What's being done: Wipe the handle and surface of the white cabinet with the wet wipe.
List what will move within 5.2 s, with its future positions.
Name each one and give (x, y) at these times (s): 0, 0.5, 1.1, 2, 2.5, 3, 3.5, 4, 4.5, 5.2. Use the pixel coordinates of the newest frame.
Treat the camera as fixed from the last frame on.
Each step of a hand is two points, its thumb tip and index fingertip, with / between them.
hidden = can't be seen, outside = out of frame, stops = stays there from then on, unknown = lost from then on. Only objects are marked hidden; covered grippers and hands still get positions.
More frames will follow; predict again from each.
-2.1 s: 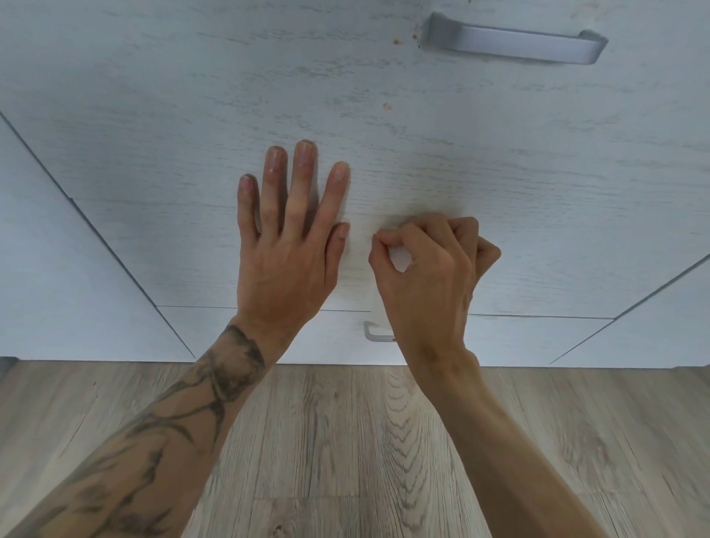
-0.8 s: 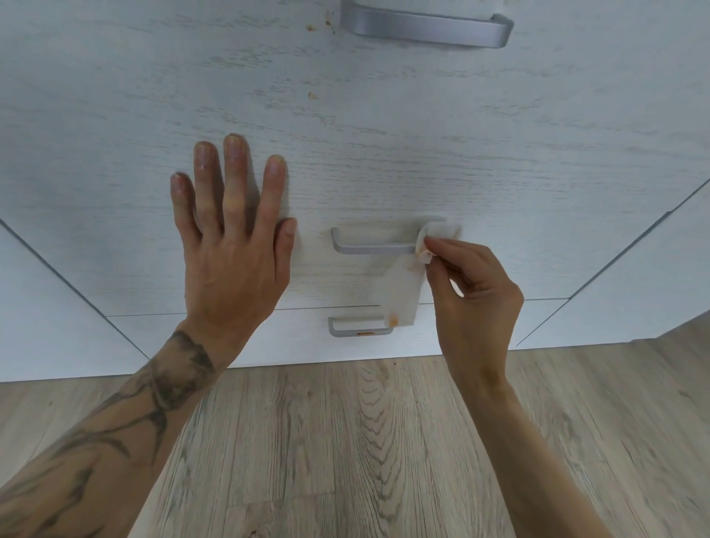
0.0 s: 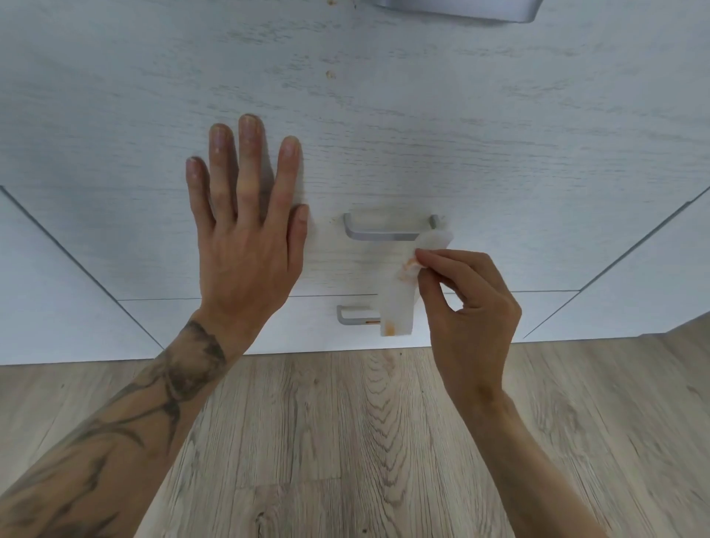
stained white wet wipe: (404, 283) (390, 336) (383, 336) (353, 328) (358, 336) (350, 331) (347, 324) (386, 333) (379, 330) (390, 330)
left hand: (293, 201)/(268, 138) (301, 280)/(283, 238) (311, 288)/(288, 249) stops
right hand: (429, 272)/(423, 254) (400, 321)/(395, 309) (385, 323)/(384, 315) (353, 320)/(353, 318) (358, 322)/(360, 320) (342, 317)/(342, 320) (338, 312)/(337, 314) (396, 329)/(396, 324) (401, 321)/(401, 308) (408, 315)/(406, 303)

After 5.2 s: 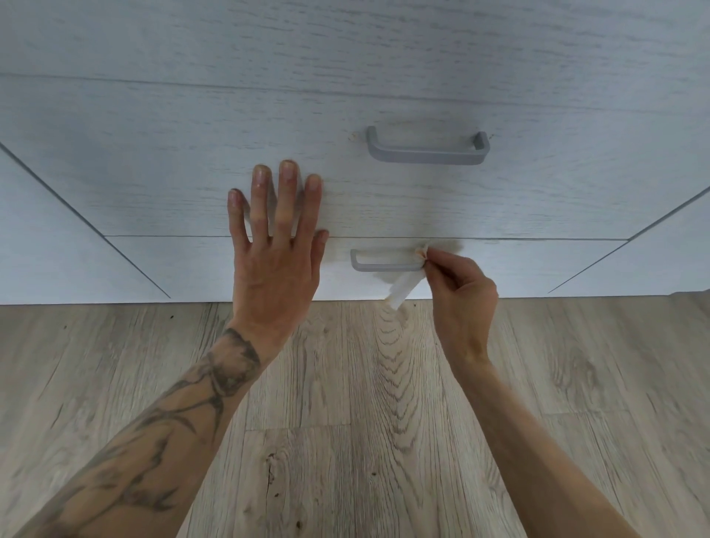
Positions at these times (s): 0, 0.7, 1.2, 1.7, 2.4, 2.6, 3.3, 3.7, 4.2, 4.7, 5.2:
stained white wet wipe: (409, 280) (372, 288) (336, 284) (349, 280) hidden hidden hidden hidden hidden hidden hidden
left hand: (318, 228)/(295, 179) (317, 228)/(294, 178) (314, 227)/(292, 179) (299, 244)/(286, 177) unknown
right hand: (431, 264)/(430, 250) (390, 278)/(386, 265) (358, 266)/(349, 250) (365, 263)/(359, 254) unknown

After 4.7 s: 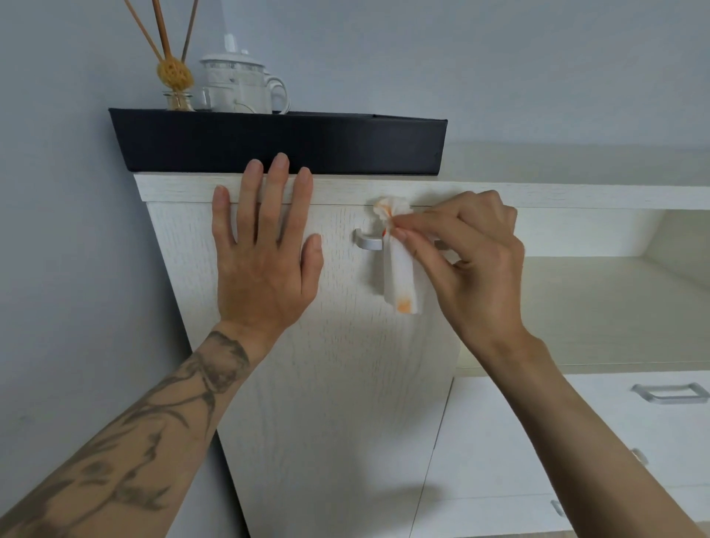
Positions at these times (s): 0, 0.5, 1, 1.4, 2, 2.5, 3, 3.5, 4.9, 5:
stained white wet wipe: (397, 257) (387, 262) (403, 266) (368, 260) (347, 254) (351, 269) (353, 256) (425, 259) (450, 269) (450, 255)
right hand: (409, 225)/(404, 218) (403, 239)/(399, 230) (413, 237)/(411, 229) (372, 230)/(373, 225) (357, 229)/(361, 229) (360, 234)/(365, 235) (364, 247)/(367, 231) (454, 236)/(445, 232) (472, 257)/(467, 242) (474, 247)/(467, 232)

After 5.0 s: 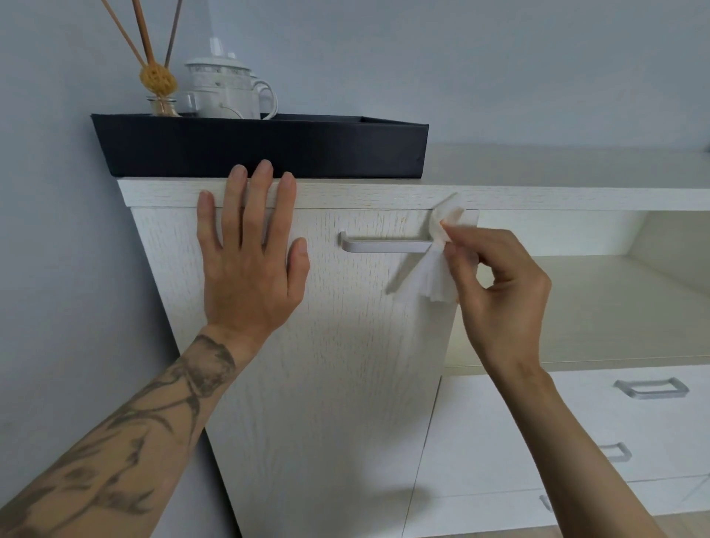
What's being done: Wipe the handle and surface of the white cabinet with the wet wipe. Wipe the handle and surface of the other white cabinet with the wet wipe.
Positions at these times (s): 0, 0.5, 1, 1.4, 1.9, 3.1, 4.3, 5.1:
stained white wet wipe: (434, 257) (386, 253) (372, 259) (428, 263) (446, 113) hidden hidden hidden
left hand: (294, 234)/(276, 176) (294, 233)/(276, 175) (292, 232)/(273, 173) (289, 231)/(270, 174) (297, 121)/(265, 115) unknown
right hand: (457, 249)/(449, 234) (401, 260)/(393, 247) (397, 256)/(393, 239) (445, 251)/(448, 239) (458, 105)/(450, 108) unknown

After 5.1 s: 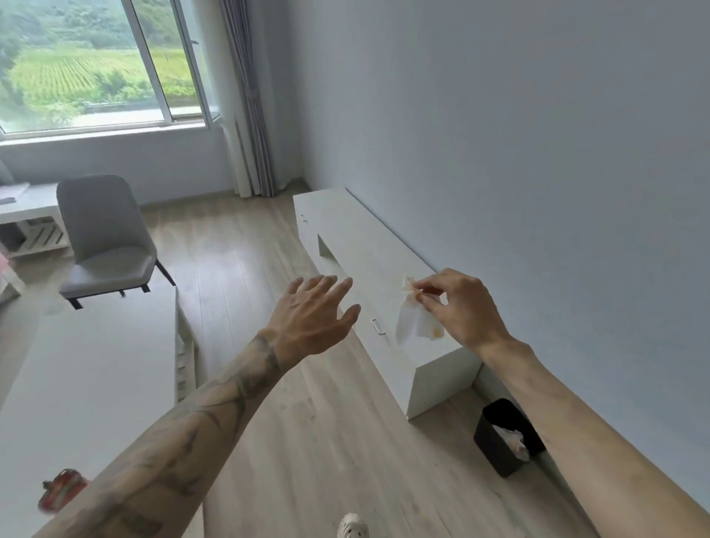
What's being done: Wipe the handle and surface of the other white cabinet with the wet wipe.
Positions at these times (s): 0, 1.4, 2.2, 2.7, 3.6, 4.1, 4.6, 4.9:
stained white wet wipe: (415, 313) (368, 265) (376, 329) (375, 332) (372, 327) (376, 333) stops
left hand: (357, 302)/(350, 272) (359, 251)/(369, 247) (374, 303)/(382, 298) stops
right hand: (421, 297)/(416, 289) (376, 262)/(375, 262) (380, 329)/(381, 328) (377, 332)/(380, 331) (375, 326)/(375, 326) (379, 332)/(380, 332) stops

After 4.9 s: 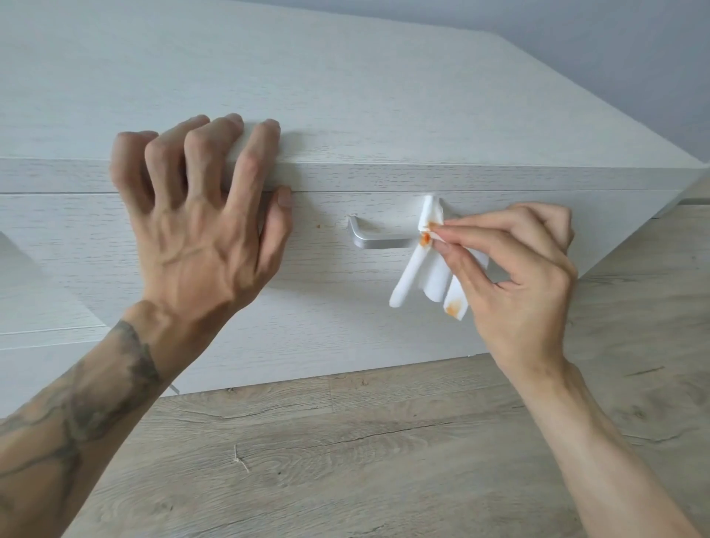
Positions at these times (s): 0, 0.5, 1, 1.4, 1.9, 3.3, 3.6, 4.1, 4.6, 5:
stained white wet wipe: (433, 261) (356, 258) (345, 263) (345, 258) (342, 262) (443, 269) (445, 265) (443, 270) (376, 256) (349, 237)
right hand: (446, 234)/(442, 228) (361, 224)/(365, 232) (362, 220)/(364, 238) (360, 215)/(361, 232) (361, 221)/(362, 236) (469, 236)/(474, 225) (470, 231)/(475, 218) (477, 248)/(472, 235) (396, 245)/(386, 233) (372, 232)/(358, 230)

